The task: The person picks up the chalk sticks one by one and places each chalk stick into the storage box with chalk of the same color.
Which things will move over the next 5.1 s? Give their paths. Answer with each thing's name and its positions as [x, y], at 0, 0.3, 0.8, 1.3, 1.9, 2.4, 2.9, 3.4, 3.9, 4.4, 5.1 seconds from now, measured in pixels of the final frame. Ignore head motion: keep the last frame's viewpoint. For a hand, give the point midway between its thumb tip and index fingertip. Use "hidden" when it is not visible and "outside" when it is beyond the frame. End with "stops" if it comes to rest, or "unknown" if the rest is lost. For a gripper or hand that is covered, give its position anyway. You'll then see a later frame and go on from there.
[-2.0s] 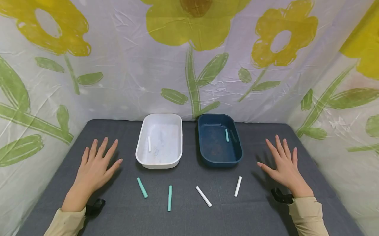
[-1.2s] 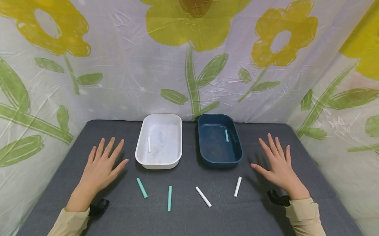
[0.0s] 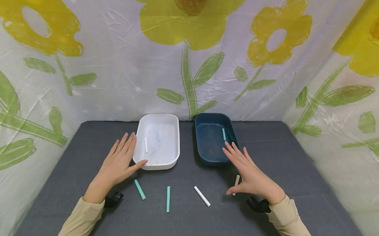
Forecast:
white chalk stick: [202, 196] [202, 196] [202, 196] [202, 196] [198, 195] [186, 193] [174, 179] [164, 156] [158, 145] [157, 138] [157, 131]
right hand: [222, 170] [213, 178] [200, 191] [195, 195] [191, 194] [180, 192] [168, 178] [159, 154] [153, 142] [153, 136] [152, 128]

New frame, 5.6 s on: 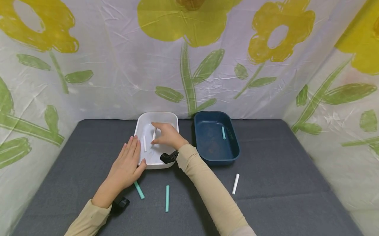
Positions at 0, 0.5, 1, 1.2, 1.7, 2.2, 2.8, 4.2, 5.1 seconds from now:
white chalk stick: [154, 134] [156, 140] stops
right hand: [148, 133] [150, 140] [150, 143] [150, 143] [150, 143] [146, 140] [151, 130] [180, 173] [206, 185]

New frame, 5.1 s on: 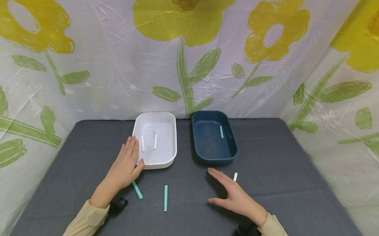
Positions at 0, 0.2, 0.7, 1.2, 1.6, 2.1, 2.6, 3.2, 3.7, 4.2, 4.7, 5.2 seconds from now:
white chalk stick: [235, 177] [235, 177] [235, 177] [235, 177] [233, 182] [233, 181] [228, 182] [214, 181] [198, 183] [182, 183] [176, 179] [170, 170]
right hand: [204, 185] [211, 179] [224, 180] [225, 180] [225, 180] [226, 180] [222, 180] [208, 180] [192, 182] [177, 182] [170, 178] [165, 169]

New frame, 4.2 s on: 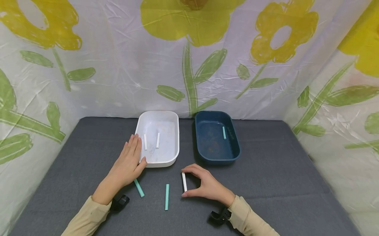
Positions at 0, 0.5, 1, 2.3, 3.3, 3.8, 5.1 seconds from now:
white chalk stick: [185, 182] [178, 178] [173, 169] [168, 131] [165, 123] [165, 127] [169, 138]
right hand: [179, 181] [172, 177] [167, 168] [163, 130] [161, 120] [160, 126] [163, 143]

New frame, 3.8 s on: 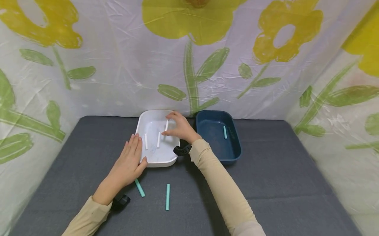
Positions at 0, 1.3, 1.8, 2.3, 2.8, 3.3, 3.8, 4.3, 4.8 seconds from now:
white chalk stick: [166, 127] [170, 138] stops
right hand: [161, 125] [164, 143] [165, 143] [163, 143] [161, 136] [162, 133] [162, 130] [163, 124] [172, 123]

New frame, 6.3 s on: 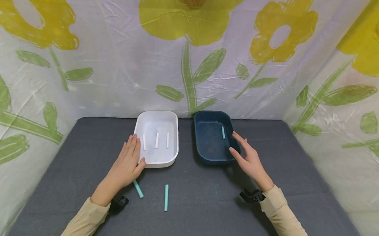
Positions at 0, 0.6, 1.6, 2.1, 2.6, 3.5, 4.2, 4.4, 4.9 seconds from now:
green chalk stick: [166, 198] [166, 198] [166, 198] [166, 198] [166, 198] [166, 198] [168, 197] [172, 197] [186, 194]
right hand: [228, 142] [225, 149] stops

